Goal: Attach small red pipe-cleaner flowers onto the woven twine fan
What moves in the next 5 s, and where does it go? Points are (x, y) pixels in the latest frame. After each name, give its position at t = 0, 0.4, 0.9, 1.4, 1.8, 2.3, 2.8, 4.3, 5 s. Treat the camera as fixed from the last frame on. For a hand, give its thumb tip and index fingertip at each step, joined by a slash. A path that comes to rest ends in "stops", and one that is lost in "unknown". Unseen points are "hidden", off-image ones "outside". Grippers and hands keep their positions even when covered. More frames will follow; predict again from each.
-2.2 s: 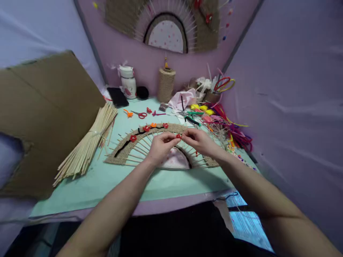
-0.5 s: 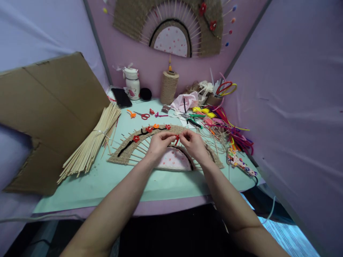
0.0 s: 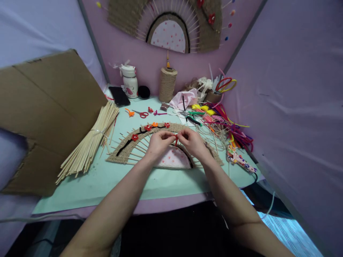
left hand: (177, 138)/(176, 135) (176, 135)/(174, 135) (175, 135)/(173, 135) (179, 135)/(175, 136) (178, 138)/(178, 138) (178, 138)/(179, 138) (179, 138)/(180, 139) (183, 144)/(181, 142) (179, 142)/(180, 142)
right hand: (178, 136)/(180, 139) (179, 135)/(178, 139) (178, 140)/(176, 142) (181, 138)/(177, 139) (181, 137)/(182, 137) (182, 137)/(187, 133) (184, 139)/(182, 137) (184, 143)/(182, 144) (181, 143)/(182, 144)

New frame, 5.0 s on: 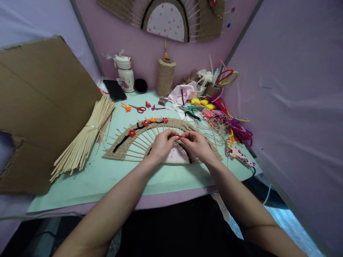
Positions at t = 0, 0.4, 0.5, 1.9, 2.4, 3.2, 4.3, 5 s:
right hand: (180, 138)/(180, 140) (181, 140)/(180, 142) (181, 141)/(180, 142) (183, 140)/(186, 142) (184, 141)/(186, 142) (184, 143)/(185, 145) (185, 138)/(184, 141) (184, 141)/(183, 143)

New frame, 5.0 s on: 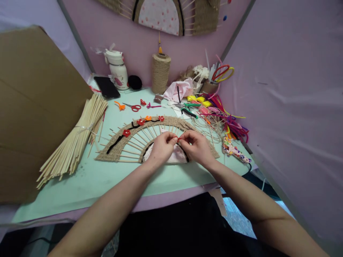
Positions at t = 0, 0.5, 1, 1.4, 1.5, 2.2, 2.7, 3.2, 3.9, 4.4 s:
small red pipe-cleaner flower: (178, 140) (179, 141) (179, 138) (180, 140) (179, 140) (175, 133) (176, 136) (176, 134) (176, 134) (178, 137)
left hand: (176, 139)/(176, 141) (178, 138)/(178, 137) (180, 137)/(177, 136) (182, 138)/(178, 138) (183, 138)/(178, 138) (175, 133)/(174, 132) (175, 136)/(175, 136) (172, 133)/(173, 134) (177, 134)/(175, 133) (180, 136)/(177, 136)
right hand: (180, 140)/(180, 142) (183, 142)/(182, 143) (179, 138)/(179, 140) (180, 140)/(180, 141) (181, 140)/(181, 141) (176, 137)/(178, 139) (179, 138)/(178, 139) (180, 133)/(178, 134) (179, 136)/(178, 137) (182, 138)/(182, 141)

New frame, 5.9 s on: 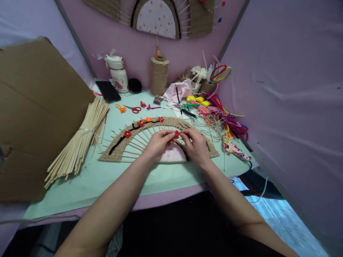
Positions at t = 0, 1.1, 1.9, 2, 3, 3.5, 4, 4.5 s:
small red pipe-cleaner flower: (177, 133) (178, 136) (176, 137) (176, 137) (177, 138) stops
left hand: (178, 134)/(177, 133) (178, 137)/(177, 136) (175, 137)/(175, 137) (174, 138)/(175, 137) (177, 138)/(177, 137) stops
right hand: (182, 134)/(180, 135) (180, 137)/(180, 137) (180, 136)/(179, 139) (179, 136)/(179, 139) (179, 138)/(180, 141) (180, 139)/(179, 142) (179, 142)/(180, 145) (180, 138)/(182, 142)

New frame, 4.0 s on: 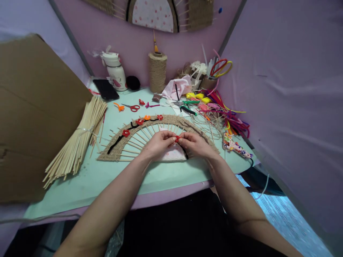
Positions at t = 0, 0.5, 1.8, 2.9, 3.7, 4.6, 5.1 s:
small red pipe-cleaner flower: (177, 138) (177, 137) (176, 130) (177, 137) (177, 139) (178, 135) (178, 136)
left hand: (178, 139)/(176, 139) (178, 138)/(176, 136) (177, 132)/(173, 130) (178, 136)/(175, 138) (179, 138)/(176, 139) (179, 135)/(177, 135) (180, 138)/(178, 137)
right hand: (177, 140)/(179, 144) (178, 136)/(180, 140) (177, 132)/(178, 132) (180, 137)/(180, 137) (182, 141)/(176, 140) (179, 136)/(180, 140) (180, 138)/(181, 142)

